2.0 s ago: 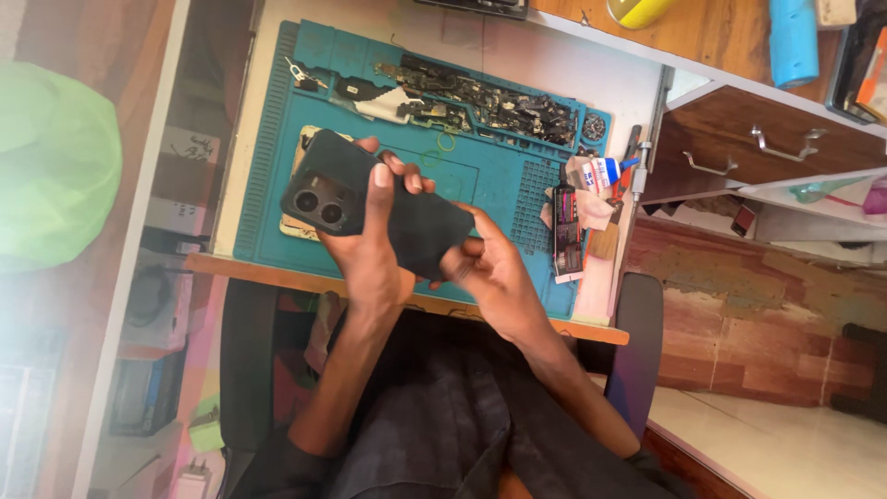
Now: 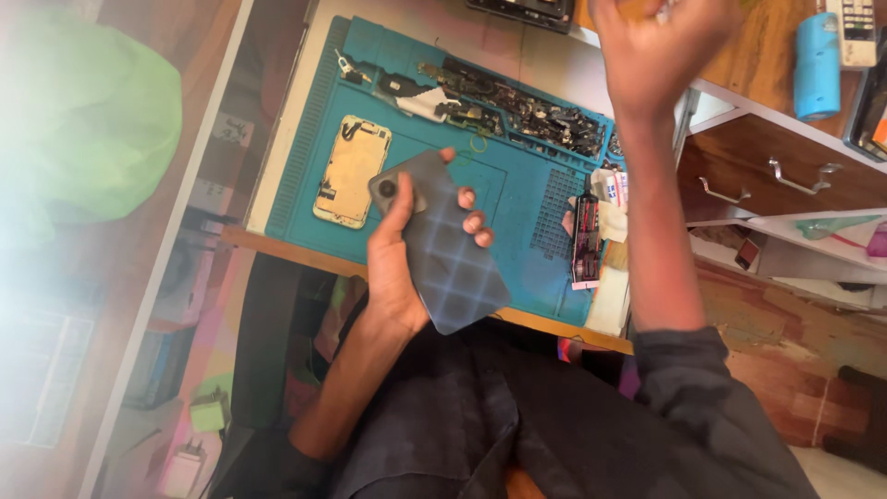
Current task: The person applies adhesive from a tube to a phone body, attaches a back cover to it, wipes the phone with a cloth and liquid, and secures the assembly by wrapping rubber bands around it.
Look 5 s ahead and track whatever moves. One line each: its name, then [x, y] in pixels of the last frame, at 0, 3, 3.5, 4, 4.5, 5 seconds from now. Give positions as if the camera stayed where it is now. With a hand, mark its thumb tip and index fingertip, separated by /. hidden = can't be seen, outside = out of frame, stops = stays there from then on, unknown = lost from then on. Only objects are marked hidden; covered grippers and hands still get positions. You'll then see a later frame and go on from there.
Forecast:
dark blue smartphone: [441, 241] [479, 274] [479, 267] [493, 266] stops
small white cleaning cloth: [570, 219] [570, 219] [581, 224] [576, 205] [478, 280] [465, 290]
left hand: [395, 169]/[448, 149] [431, 188]/[513, 210] [433, 186]/[512, 204] [446, 184]/[530, 200] stops
right hand: outside [634, 78]/[645, 69] [596, 231]/[588, 206] [585, 214]/[589, 207] [501, 301]/[473, 285] [499, 310]/[478, 289]

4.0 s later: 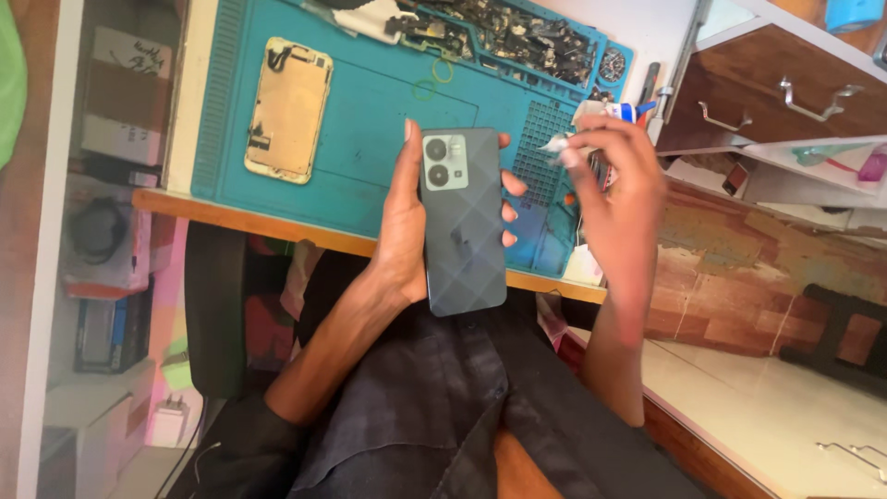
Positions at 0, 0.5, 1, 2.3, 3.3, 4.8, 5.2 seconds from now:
dark blue smartphone: [463, 222] [463, 215] [460, 215] [449, 193] [462, 210] stops
small white cleaning cloth: [560, 148] [441, 249] [427, 261] [437, 255] [446, 182] [460, 142] [452, 168]
left hand: [404, 124]/[506, 141] [402, 121]/[502, 139] [402, 119]/[499, 138] [395, 107]/[463, 69] [381, 107]/[485, 89] [411, 120]/[485, 58] [396, 111]/[492, 58]
right hand: [569, 156]/[574, 147] [472, 263]/[439, 247] [470, 274]/[446, 252] [435, 252]/[443, 231] [479, 216]/[459, 191] [462, 286]/[460, 176] [478, 262]/[463, 163]

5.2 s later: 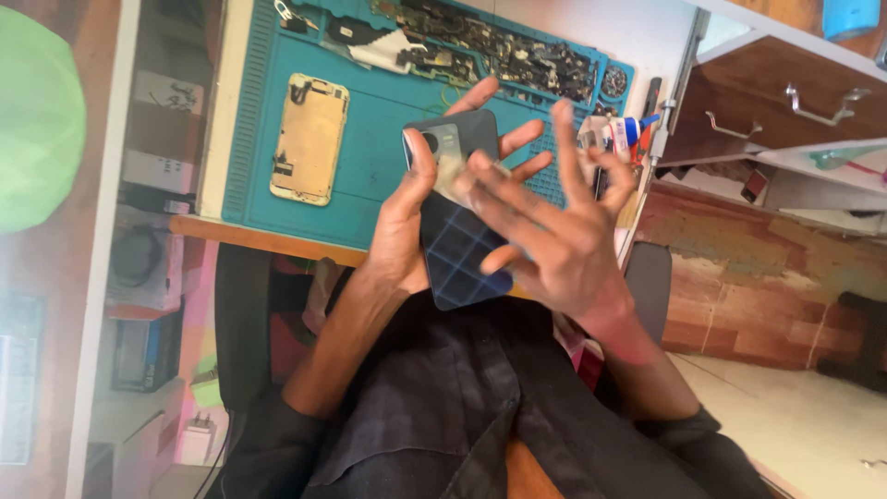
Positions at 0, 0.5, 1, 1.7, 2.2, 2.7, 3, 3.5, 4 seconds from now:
dark blue smartphone: [459, 212] [458, 202] [448, 192] [435, 225] [436, 236] [437, 243] [437, 244] [431, 241] [418, 236]
small white cleaning cloth: [456, 177] [446, 213] [466, 275] [516, 181] stops
left hand: [400, 127]/[489, 77] [408, 129]/[475, 88] [434, 134]/[442, 82] [451, 183]/[446, 159] [450, 194]/[440, 171] [448, 198]/[438, 174] [451, 201]/[439, 175] [440, 196]/[431, 174] [424, 190]/[418, 172]
right hand: [481, 263]/[466, 173] [445, 310]/[432, 216] [487, 284]/[471, 273] [840, 78]/outside unknown

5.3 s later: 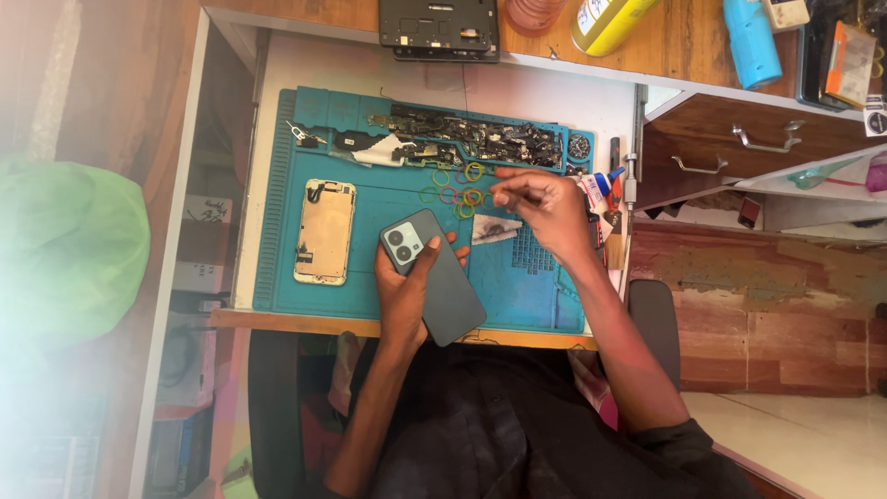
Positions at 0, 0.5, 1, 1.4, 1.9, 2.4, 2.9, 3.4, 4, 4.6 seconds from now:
dark blue smartphone: [434, 277] [452, 281] [439, 268] [447, 271] [424, 254] [473, 276] [493, 296] [444, 270] [452, 261] [439, 255]
pink rubber band: hidden [474, 226] [472, 228] [469, 237] [513, 253] [535, 259] [525, 277] [471, 261] [472, 256] [462, 256]
left hand: [437, 239]/[425, 226] [460, 238]/[453, 211] [457, 230]/[460, 227] [467, 235]/[464, 229] [450, 234]/[446, 232] [496, 273]/[484, 212] [513, 306]/[528, 264] [462, 228]/[463, 186] [449, 193]/[464, 185] [427, 186]/[444, 195]
right hand: [499, 196]/[493, 185] [482, 229]/[480, 227] [495, 222]/[492, 212] [480, 233]/[479, 226] [597, 269]/[570, 222] [523, 320]/[505, 200] [520, 332]/[481, 249] [491, 339]/[467, 325] [526, 284]/[484, 282] [531, 259]/[509, 238]

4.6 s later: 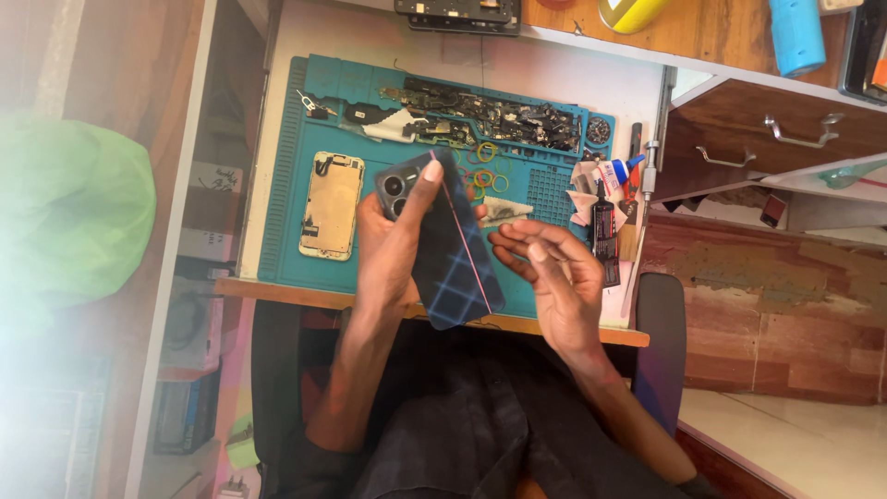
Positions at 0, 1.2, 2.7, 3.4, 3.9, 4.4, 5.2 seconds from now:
dark blue smartphone: [442, 240] [478, 308] [432, 223] [446, 248] [490, 281] [444, 255] [431, 242]
pink rubber band: [466, 243] [461, 285] [407, 186] [415, 240] [467, 286] [415, 244] [402, 231]
yellow rubber band: hidden hidden [460, 220] [584, 243] [527, 271] [476, 249] [456, 234]
left hand: [434, 168]/[451, 178] [488, 284]/[489, 247] [462, 216]/[450, 219] [455, 244]/[429, 193] [513, 300]/[521, 263] [465, 235]/[471, 191] [434, 197]/[441, 196]
right hand: [537, 251]/[516, 227] [516, 192]/[493, 206] [482, 225]/[478, 214] [557, 286]/[559, 176] [517, 329]/[488, 221] [496, 336]/[471, 305] [515, 266]/[486, 248]

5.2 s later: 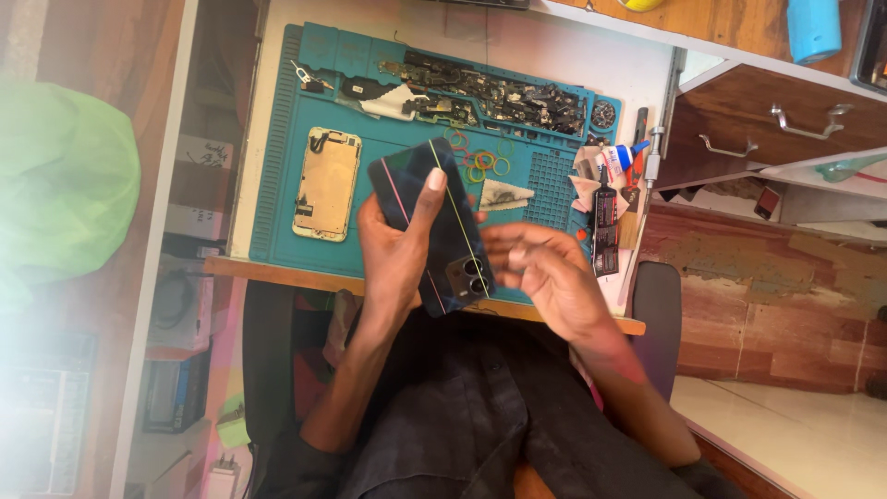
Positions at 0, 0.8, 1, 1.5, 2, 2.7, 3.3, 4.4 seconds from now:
dark blue smartphone: [432, 227] [420, 254] [416, 251] [409, 227] [433, 256] [421, 259] [426, 258] [440, 290]
pink rubber band: [403, 215] [394, 246] [393, 246] [382, 182] [388, 207] [397, 241] [405, 222] hidden
yellow rubber band: [459, 219] [441, 244] [437, 242] [424, 180] [431, 206] [441, 241] [446, 250] [466, 300]
yellow rubber band: hidden hidden [450, 187] [456, 225] [493, 234] hidden hidden hidden
green rubber band: hidden hidden hidden [497, 169] [497, 169] [500, 165] [501, 163] [536, 277]
left hand: [438, 180]/[444, 180] [415, 224]/[360, 175] [434, 224]/[398, 167] [434, 214]/[425, 222] [464, 242]/[457, 242] [437, 231]/[430, 213] [454, 231]/[454, 205] [469, 316]/[486, 211]
right hand: [518, 254]/[488, 235] [464, 200]/[454, 190] [460, 193]/[457, 180] [501, 227]/[474, 226] [502, 245]/[475, 218] [467, 191]/[478, 180] [505, 165]/[510, 159] [531, 329]/[500, 213]

